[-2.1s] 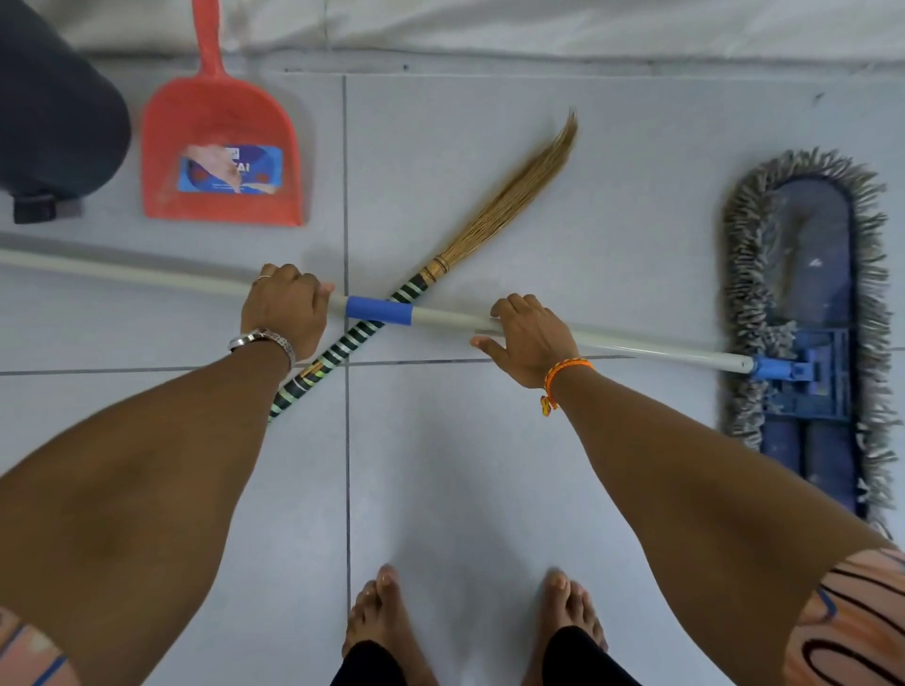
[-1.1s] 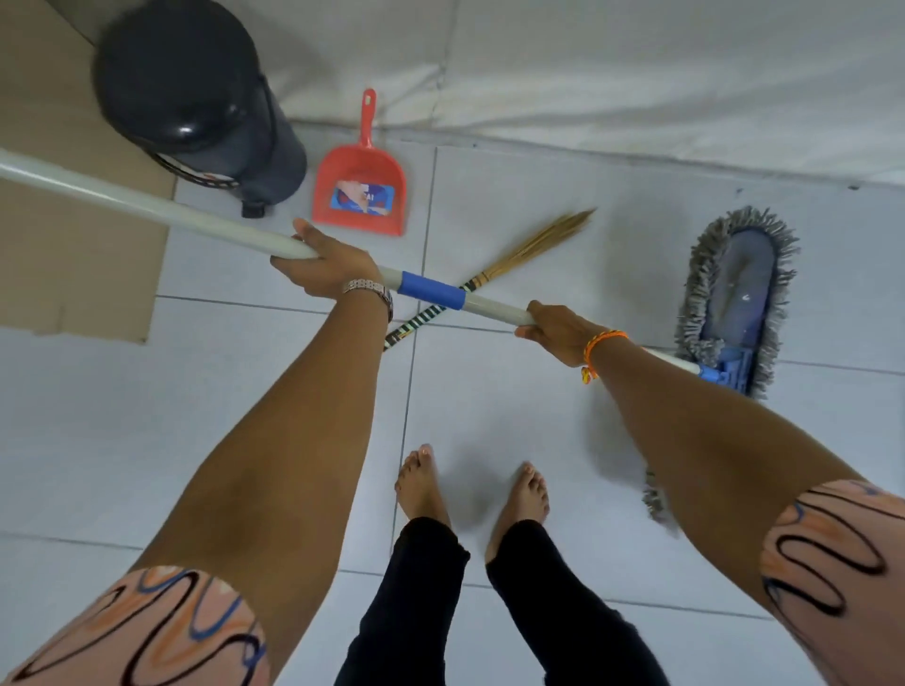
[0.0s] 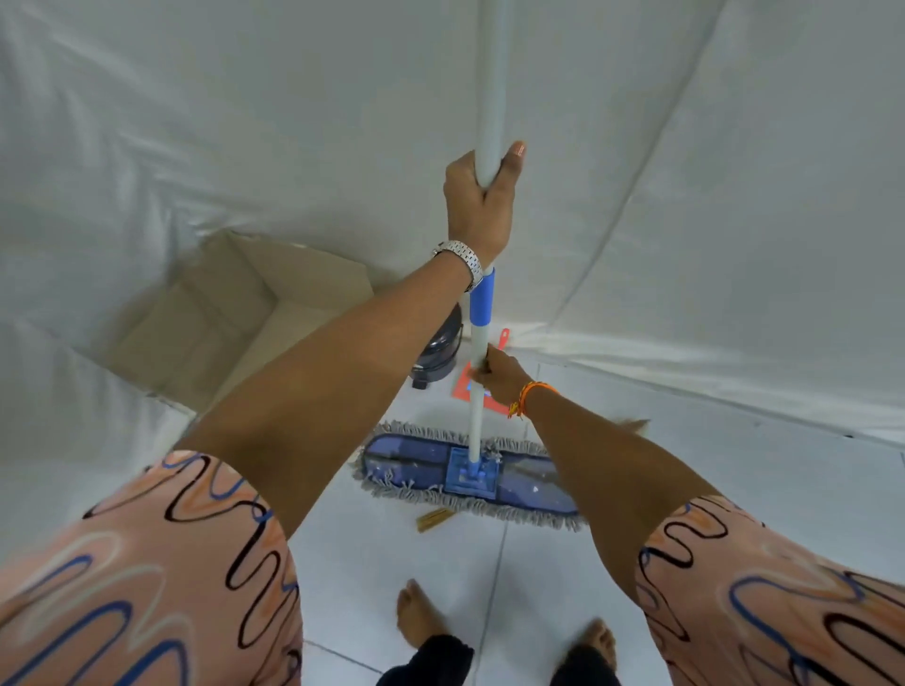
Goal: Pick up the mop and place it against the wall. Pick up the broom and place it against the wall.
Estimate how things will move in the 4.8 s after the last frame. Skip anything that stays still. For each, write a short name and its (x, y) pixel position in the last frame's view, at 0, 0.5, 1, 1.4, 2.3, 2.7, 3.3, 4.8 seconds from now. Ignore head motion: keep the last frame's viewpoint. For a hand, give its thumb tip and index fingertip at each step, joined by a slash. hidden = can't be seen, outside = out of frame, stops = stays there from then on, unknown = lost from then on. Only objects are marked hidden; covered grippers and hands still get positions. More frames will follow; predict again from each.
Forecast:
flat dust mop with white pole: (482, 298) (322, 270) (204, 203) (164, 169) (210, 192) (221, 187) (237, 188) (247, 202)
left hand: (517, 150)/(492, 191) (335, 140)/(310, 170) (214, 102)/(190, 123) (177, 86)/(155, 102) (229, 146)/(213, 154) (245, 145)/(229, 153) (266, 147)/(251, 157) (351, 369)/(346, 368)
right hand: (469, 372)/(473, 366) (341, 346)/(348, 340) (251, 281)/(257, 279) (218, 242)/(225, 243) (257, 248)/(264, 246) (268, 244)/(275, 243) (281, 247)/(289, 246) (453, 457)/(472, 457)

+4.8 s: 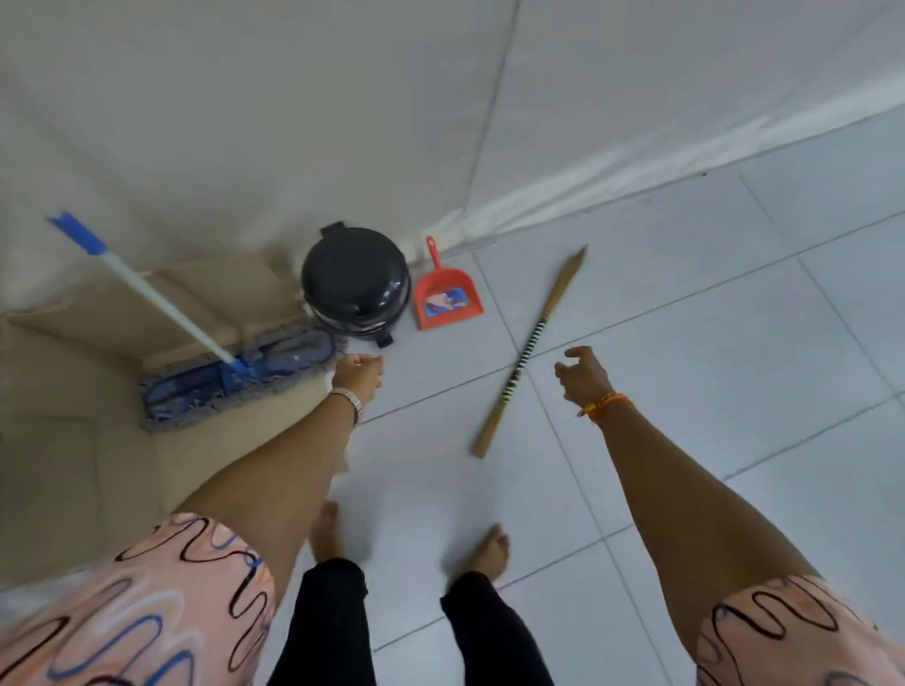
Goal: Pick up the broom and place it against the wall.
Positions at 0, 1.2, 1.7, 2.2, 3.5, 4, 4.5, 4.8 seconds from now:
straw broom with striped grip: (527, 351) (527, 351) (527, 351) (525, 350) (473, 195) (219, 260) outside outside
left hand: (379, 361)/(378, 363) (498, 327)/(496, 334) (504, 380)/(504, 397) (500, 400)/(494, 409) (466, 58)/(474, 66) (75, 23)/(57, 56) outside outside
right hand: (557, 366)/(565, 356) (631, 283)/(624, 281) (564, 342)/(547, 322) (541, 332)/(529, 331) (499, 275)/(485, 266) (296, 339)/(278, 322) (110, 348)/(90, 332) (39, 337)/(34, 327)

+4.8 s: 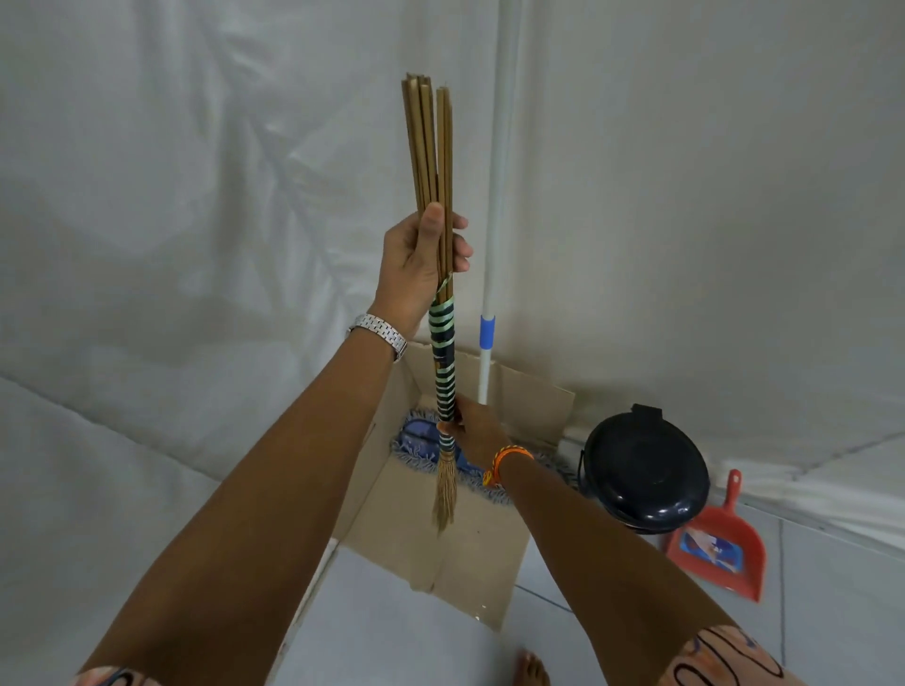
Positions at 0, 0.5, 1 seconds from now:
straw broom with striped grip: (444, 354) (407, 343) (388, 352)
left hand: (430, 209)/(463, 234) (394, 253)/(415, 273) (380, 296)/(393, 300)
right hand: (445, 425)/(445, 412) (416, 395)/(418, 384) (405, 390)/(403, 380)

